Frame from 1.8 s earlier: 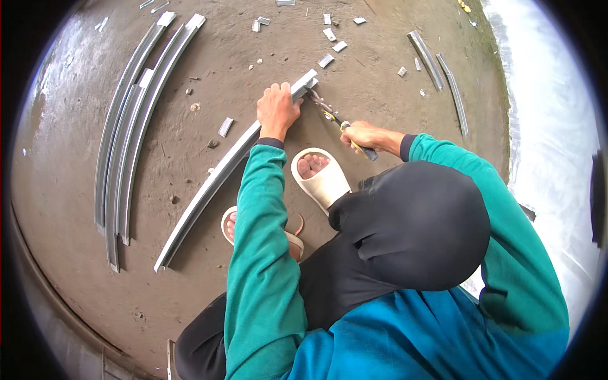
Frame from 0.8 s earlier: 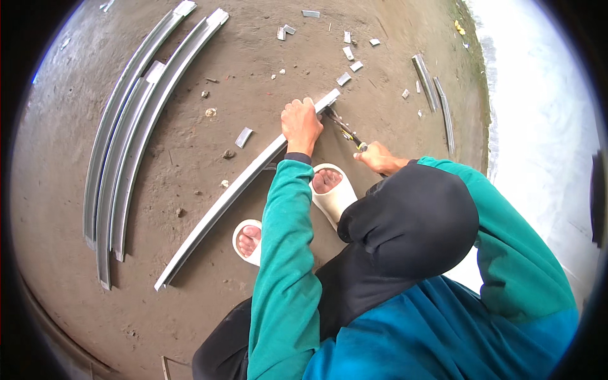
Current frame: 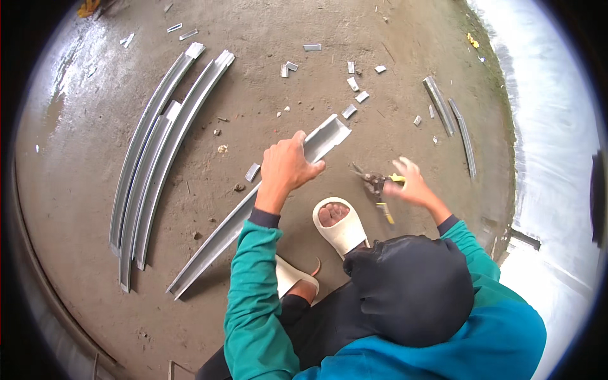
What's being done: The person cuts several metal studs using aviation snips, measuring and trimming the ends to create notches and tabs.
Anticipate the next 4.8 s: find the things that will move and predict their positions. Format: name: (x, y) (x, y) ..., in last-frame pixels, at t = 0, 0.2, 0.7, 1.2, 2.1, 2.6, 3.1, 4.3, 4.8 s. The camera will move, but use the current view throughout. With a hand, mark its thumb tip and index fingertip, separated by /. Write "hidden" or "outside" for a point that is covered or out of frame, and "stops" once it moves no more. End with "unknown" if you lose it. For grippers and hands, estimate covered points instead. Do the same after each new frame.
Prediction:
galvanized metal stud: (252, 205) (256, 220) (264, 237) (258, 222) (254, 207) (244, 203) (225, 169) (244, 134) (238, 137)
left hand: (317, 162)/(299, 146) (321, 191)/(306, 172) (324, 207)/(314, 185) (329, 180)/(309, 165) (315, 185)/(317, 154) (324, 184)/(328, 166) (291, 170)/(296, 160) (288, 127)/(292, 110) (283, 122)/(284, 107)
right hand: (388, 181)/(393, 161) (374, 145)/(361, 156) (362, 174)/(358, 176) (378, 150)/(385, 138) (381, 211)/(394, 177) (373, 164)/(378, 156) (329, 162)/(333, 158) (343, 115)/(333, 137) (340, 109)/(336, 120)

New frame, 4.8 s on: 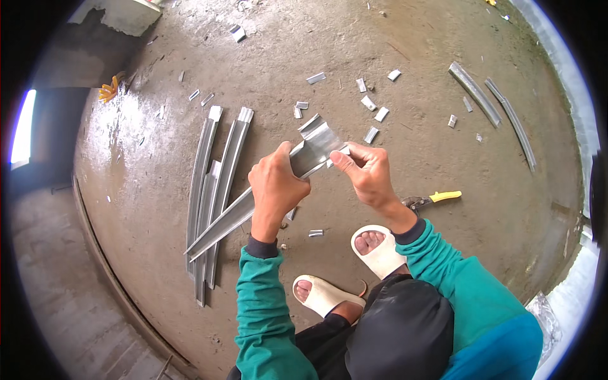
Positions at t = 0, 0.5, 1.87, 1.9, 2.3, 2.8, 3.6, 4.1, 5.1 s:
galvanized metal stud: (249, 202) (231, 213) (249, 237) (250, 237) (250, 238) (247, 246) stops
yellow-handled aviation snips: (423, 201) (423, 201) (421, 206) (419, 207) (398, 208) (378, 210) (379, 201) (377, 196) (367, 199)
left hand: (293, 174)/(288, 162) (288, 186)/(282, 170) (295, 224)/(286, 206) (295, 227)/(288, 209) (290, 231)/(285, 218) (288, 239)/(278, 229) (290, 235)/(281, 227) (283, 228)/(280, 223) (279, 227)/(277, 225)
right hand: (333, 156)/(337, 163) (321, 176)/(324, 162) (444, 240)/(429, 221) (445, 240)/(428, 221) (437, 232)/(400, 210) (417, 228)/(375, 209) (410, 218)/(377, 208) (405, 211)/(387, 206) (402, 208)/(378, 206)

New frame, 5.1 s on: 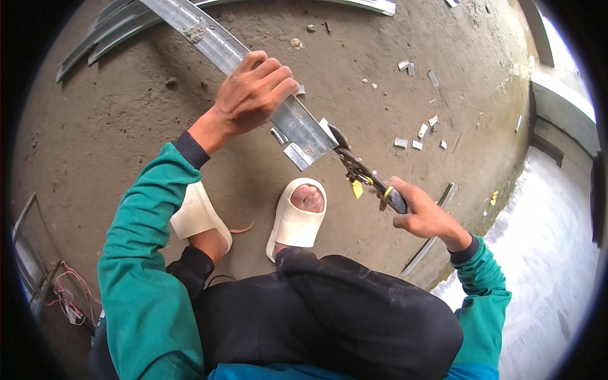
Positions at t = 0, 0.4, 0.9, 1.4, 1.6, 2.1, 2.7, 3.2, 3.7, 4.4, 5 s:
galvanized metal stud: (228, 55) (213, 47) (220, 37) (216, 28) (203, 44) (209, 37) (214, 44) (215, 41) (217, 40) stops
yellow-handled aviation snips: (366, 176) (374, 189) (353, 167) (364, 169) (358, 189) (326, 203) (326, 198) (327, 195) (328, 193) (330, 195) (335, 191)
left hand: (285, 89)/(290, 85) (273, 89)/(280, 84) (268, 83)/(272, 54) (246, 81)/(237, 43) (247, 54)/(220, 51) (232, 38)/(234, 39) (235, 44)/(244, 45) (238, 43)/(247, 43) (241, 42)/(248, 43) (242, 41)/(252, 44) (243, 40)/(257, 44)
right hand: (400, 222)/(377, 195) (386, 228)/(379, 215) (353, 202)/(360, 182) (357, 201)/(364, 179) (360, 232)/(353, 203) (351, 253)/(336, 214) (348, 246)/(333, 208) (350, 243)/(330, 211) (352, 244)/(333, 212) (349, 241)/(336, 222) (356, 238)/(348, 223)

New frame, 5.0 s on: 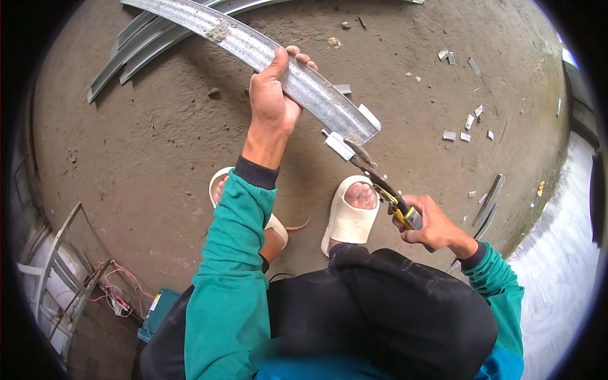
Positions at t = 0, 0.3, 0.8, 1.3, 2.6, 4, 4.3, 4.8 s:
galvanized metal stud: (253, 49) (254, 48) (259, 47) (270, 60) (279, 63) (262, 41) (259, 38) (282, 28)
yellow-handled aviation snips: (386, 190) (389, 191) (387, 194) (388, 195) (383, 199) (383, 179) (396, 186) (410, 177)
left hand: (277, 47)/(291, 49) (279, 46)/(293, 48) (284, 48)/(297, 50) (271, 30)/(279, 38) (268, 22)/(277, 36) (274, 22)/(285, 37) (277, 21)/(286, 35) (296, 10)/(304, 26)
right hand: (406, 236)/(400, 222) (408, 240)/(397, 220) (404, 243)/(395, 224) (410, 238)/(401, 222) (402, 240)/(390, 222) (409, 222)/(398, 209) (420, 233)/(416, 225) (428, 161)/(428, 167)

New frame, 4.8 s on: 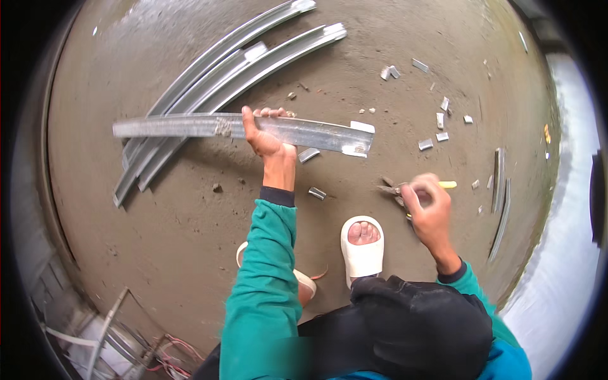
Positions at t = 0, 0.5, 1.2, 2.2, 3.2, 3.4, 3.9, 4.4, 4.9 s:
galvanized metal stud: (240, 125) (260, 137) (269, 133) (265, 160) (265, 187) (263, 188) (263, 187) (258, 178) (266, 92)
small metal offcut: hidden (370, 148) (380, 146) (421, 108) stops
left hand: (243, 107)/(257, 115) (255, 118)/(275, 124) (257, 116)/(281, 117) (251, 135)/(260, 144) (281, 168)/(282, 170) (280, 168)/(282, 168) (277, 168)/(278, 171) (303, 159)/(310, 165) (286, 75)/(284, 82)
right hand: (398, 184)/(405, 188) (368, 151)/(362, 159) (377, 147)/(373, 158) (397, 220)/(426, 181) (379, 202)/(382, 193) (378, 199)/(385, 188) (399, 190)/(406, 150) (415, 230)/(439, 188) (419, 231)/(420, 206)

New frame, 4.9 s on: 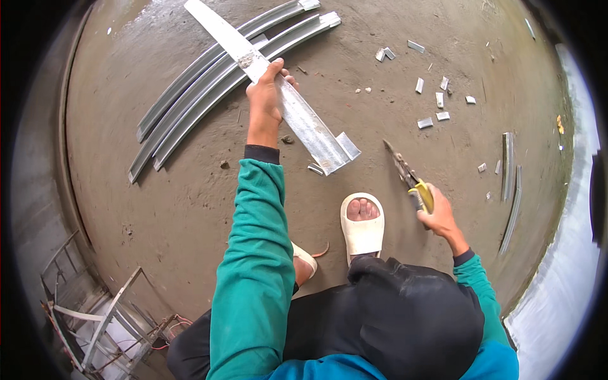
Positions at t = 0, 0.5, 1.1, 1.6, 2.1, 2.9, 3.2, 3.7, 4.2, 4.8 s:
galvanized metal stud: (264, 76) (267, 85) (284, 97) (286, 96) (287, 97) (285, 100) (289, 97) (286, 96) (280, 94) (274, 95)
yellow-handled aviation snips: (412, 180) (395, 211) (382, 201) (377, 192) (374, 191) (367, 189) (371, 186) (374, 182) (369, 179) (365, 185)
left hand: (280, 61)/(280, 67) (285, 70)/(282, 76) (289, 69)/(286, 75) (289, 70)/(289, 75) (289, 69)/(289, 75) (285, 70)/(285, 74) (288, 69)/(289, 74) (288, 70)/(288, 75) (283, 70)/(282, 74) (280, 73)/(278, 79)
right hand: (421, 212)/(423, 188) (420, 258)/(398, 238) (404, 250)/(392, 212) (398, 241)/(389, 200) (391, 239)/(387, 202) (386, 234)/(377, 203) (392, 228)/(385, 197) (400, 228)/(383, 208) (375, 214)/(376, 196) (378, 223)/(378, 194)

